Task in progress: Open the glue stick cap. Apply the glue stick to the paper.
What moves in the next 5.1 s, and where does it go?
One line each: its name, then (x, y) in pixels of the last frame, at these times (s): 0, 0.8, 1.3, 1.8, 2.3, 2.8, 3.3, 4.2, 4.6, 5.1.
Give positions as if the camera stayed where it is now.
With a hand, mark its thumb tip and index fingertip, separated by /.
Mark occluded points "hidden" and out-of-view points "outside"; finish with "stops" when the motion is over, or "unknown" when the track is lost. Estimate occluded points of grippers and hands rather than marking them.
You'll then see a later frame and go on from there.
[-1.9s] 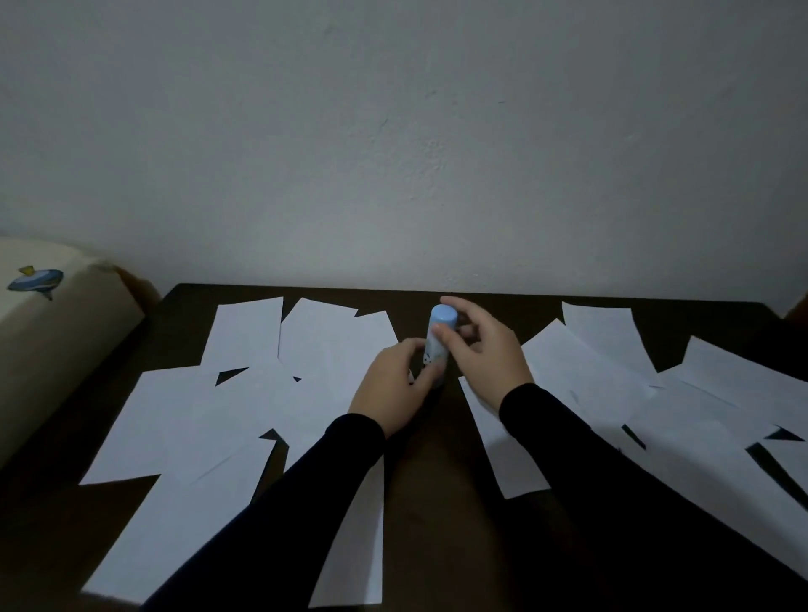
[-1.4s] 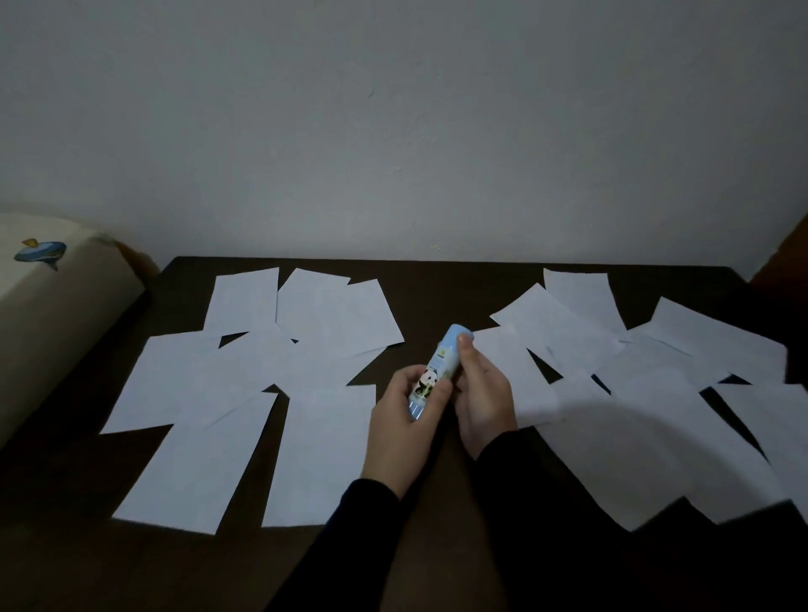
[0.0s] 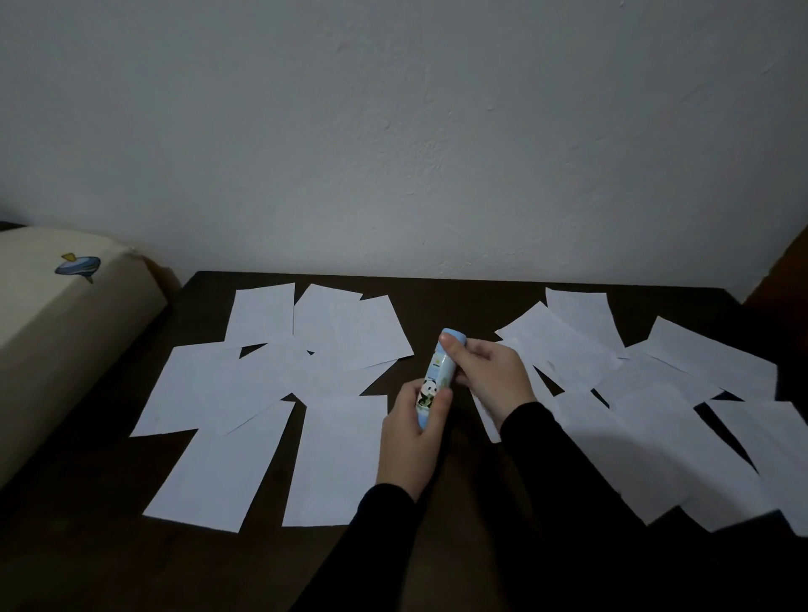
glue stick with panda label: (434, 384) (435, 382) (414, 375) (404, 373) (464, 385) (475, 396) (487, 389) (476, 395) stops
blue glue stick cap: (452, 341) (451, 335) (480, 328) (441, 364) stops
left hand: (446, 386)/(441, 381) (437, 381)/(444, 385) (413, 372)/(431, 385) (401, 369)/(417, 373) (458, 403)/(471, 392) (435, 407)/(451, 425) (440, 398)/(452, 410) (451, 432)/(447, 427) (447, 423)/(445, 436) (445, 426)/(444, 431)
right hand: (438, 336)/(439, 350) (430, 334)/(433, 346) (461, 325)/(471, 322) (425, 372)/(448, 338) (478, 385)/(471, 370) (483, 390)/(472, 372) (498, 376)/(485, 363) (483, 392)/(480, 378) stops

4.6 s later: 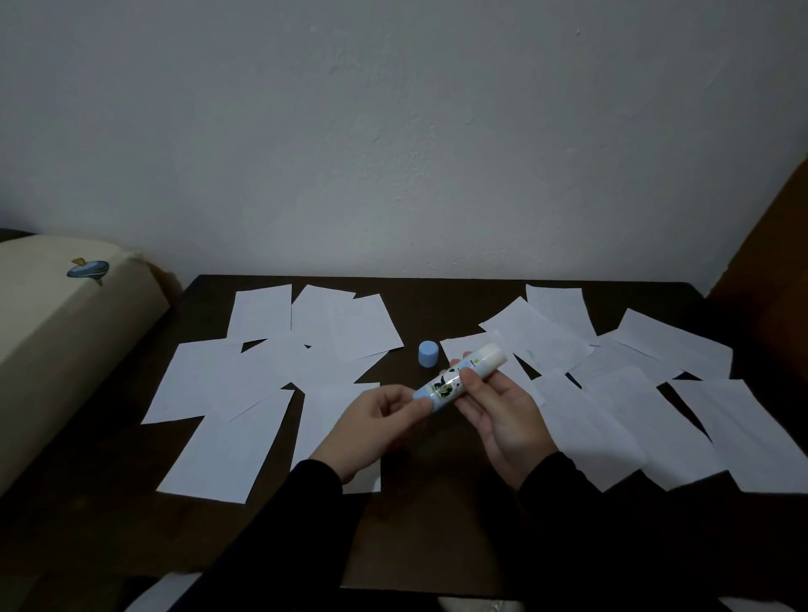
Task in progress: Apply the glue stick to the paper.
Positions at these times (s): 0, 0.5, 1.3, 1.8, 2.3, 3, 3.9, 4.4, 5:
glue stick with panda label: (458, 377) (459, 379) (461, 376) (462, 379) (457, 379) (458, 377) (374, 375) (254, 396) (304, 373)
white paper sheet: (328, 423) (328, 423) (328, 423) (328, 423) (328, 423) (328, 423) (328, 423) (323, 446) (375, 472)
left hand: (431, 398)/(430, 412) (430, 402)/(429, 407) (414, 379)/(433, 425) (425, 392)/(429, 425) (425, 396)/(432, 416) (429, 401)/(430, 409) (383, 406)/(384, 390) (268, 437)/(246, 411) (321, 393)/(298, 394)
right hand: (463, 371)/(458, 359) (465, 370)/(460, 361) (466, 369)/(462, 356) (465, 371)/(462, 358) (459, 373)/(456, 358) (463, 373)/(459, 358) (366, 379)/(372, 354) (348, 444)/(342, 408) (403, 459)/(415, 426)

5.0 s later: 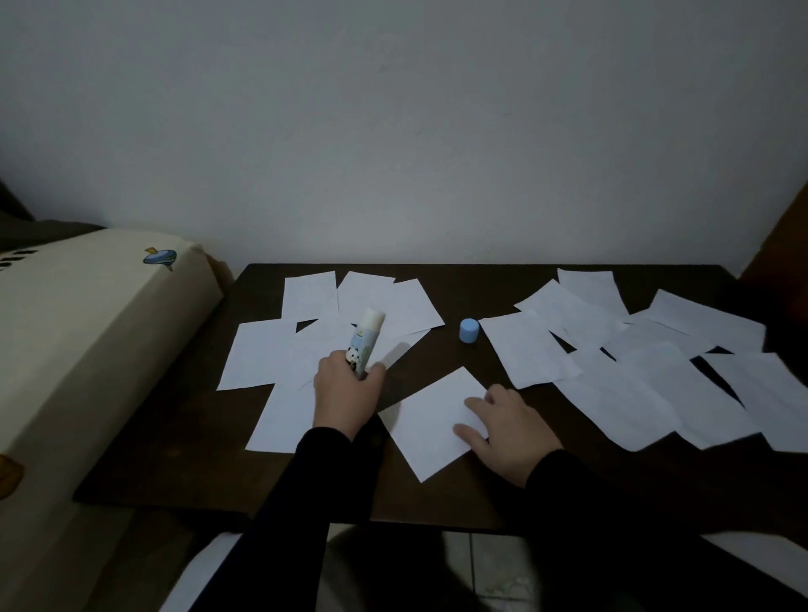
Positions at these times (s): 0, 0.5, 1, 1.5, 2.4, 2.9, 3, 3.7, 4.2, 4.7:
glue stick with panda label: (362, 343) (430, 340) (466, 383) (492, 405) (404, 396) (388, 346) (402, 347) (436, 365) (452, 397) (487, 412)
white paper sheet: (439, 420) (460, 406) (462, 404) (462, 404) (462, 404) (459, 397) (460, 397) (464, 410) (462, 399) (457, 397)
left hand: (379, 361)/(357, 362) (441, 344)/(426, 343) (476, 374)/(466, 359) (504, 406)/(501, 373) (418, 398)/(414, 376) (400, 338)/(385, 326) (416, 339)/(399, 326) (449, 358)/(438, 345) (470, 393)/(457, 372) (494, 415)/(497, 383)
right hand: (454, 420)/(461, 393) (463, 419)/(477, 389) (488, 417)/(481, 381) (495, 430)/(491, 389) (495, 433)/(490, 388) (480, 401)/(484, 370) (477, 408)/(473, 370) (480, 415)/(464, 383) (483, 410)/(470, 380) (487, 433)/(476, 387)

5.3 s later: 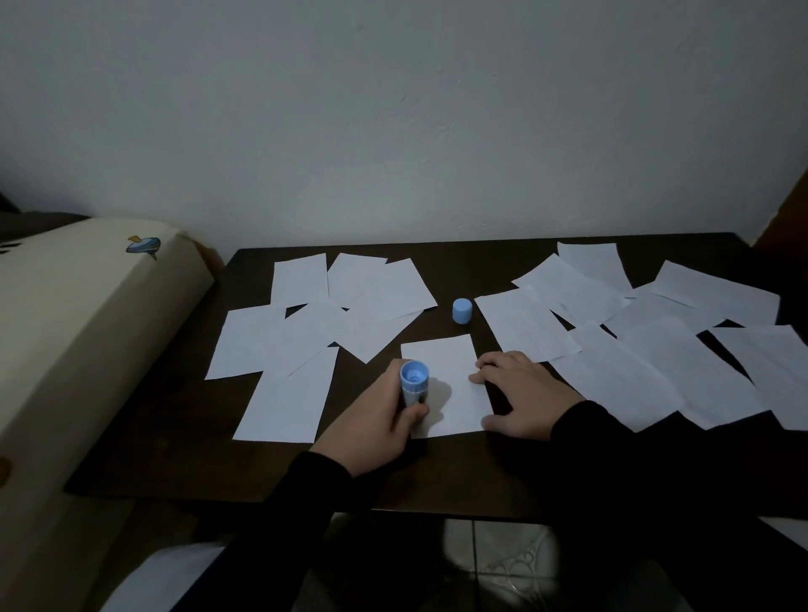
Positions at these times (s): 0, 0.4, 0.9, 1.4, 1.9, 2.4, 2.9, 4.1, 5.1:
glue stick with panda label: (415, 396) (346, 339) (379, 337) (450, 357) (469, 365) (405, 372) (371, 355) (440, 369) (391, 368)
white paper sheet: (447, 385) (426, 377) (431, 376) (439, 369) (439, 369) (439, 369) (434, 368) (443, 372) (443, 372)
left hand: (427, 400)/(427, 369) (351, 327)/(329, 305) (393, 327)/(367, 302) (467, 368)/(442, 324) (477, 377)/(478, 331) (417, 386)/(413, 345) (394, 360)/(369, 320) (459, 379)/(437, 329) (404, 381)/(386, 327)
right hand: (475, 414)/(468, 372) (443, 373)/(437, 342) (450, 387)/(468, 372) (485, 382)/(475, 349) (485, 387)/(476, 359) (485, 385)/(476, 354) (484, 387)/(476, 356) (468, 396)/(461, 359) (466, 402)/(460, 357)

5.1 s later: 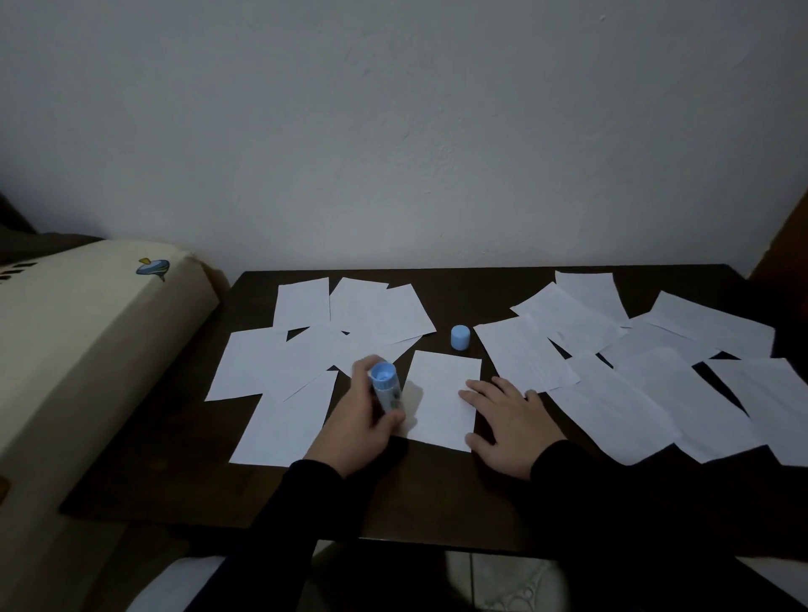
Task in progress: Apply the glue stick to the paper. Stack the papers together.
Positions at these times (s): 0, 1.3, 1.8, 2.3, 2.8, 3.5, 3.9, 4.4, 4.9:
glue stick with panda label: (389, 394) (356, 376) stops
white paper sheet: (438, 399) (443, 405) (457, 402) (468, 411) (470, 434) hidden hidden hidden hidden
white lined paper sheet: (524, 355) (524, 355) (532, 367) (539, 361) (484, 383) (468, 409) stops
left hand: (401, 408)/(385, 353) (385, 376)/(337, 349) (456, 415)/(426, 378) (458, 428)/(451, 382) (445, 364)/(442, 359) (426, 392)/(410, 372) (426, 397)/(408, 375) (466, 406)/(460, 374) (450, 408)/(424, 376)
right hand: (463, 429)/(458, 384) (458, 410)/(468, 382) (525, 385)/(570, 384) (542, 365)/(560, 353) (506, 389)/(506, 353) (501, 395)/(513, 381) (497, 397)/(514, 380) (465, 412)/(462, 377) (471, 422)/(495, 382)

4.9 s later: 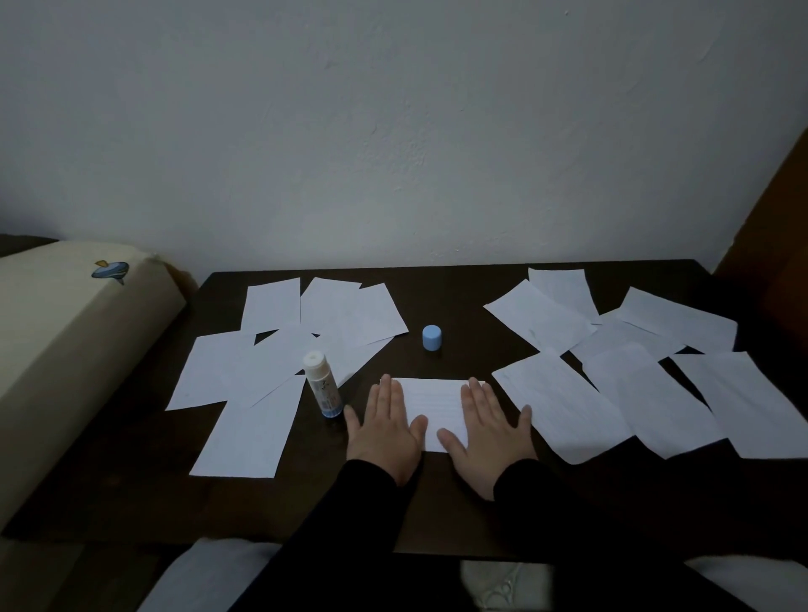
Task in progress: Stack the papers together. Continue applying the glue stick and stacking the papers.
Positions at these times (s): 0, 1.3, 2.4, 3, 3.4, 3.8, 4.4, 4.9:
glue stick with panda label: (323, 385) (326, 385) (311, 367) (306, 346) (322, 355) (318, 357) (331, 348) (396, 377)
white lined paper sheet: (436, 414) (427, 413) (438, 451) stops
white paper sheet: (367, 314) (367, 314) (367, 314) (361, 314) (366, 313) (367, 315) (383, 306) (445, 357)
left hand: (420, 410)/(395, 378) (357, 409)/(342, 426) (323, 367)/(298, 357) (321, 349)/(299, 346) (340, 370)/(310, 357) (329, 370)/(308, 361) (341, 366)/(318, 346) (412, 413)/(389, 378)
right hand: (441, 424)/(466, 383) (434, 429)/(444, 381) (399, 389)/(406, 366) (390, 338)/(398, 321) (386, 331)/(410, 321) (392, 338)/(415, 330) (414, 312)/(420, 301) (480, 358)/(491, 337)

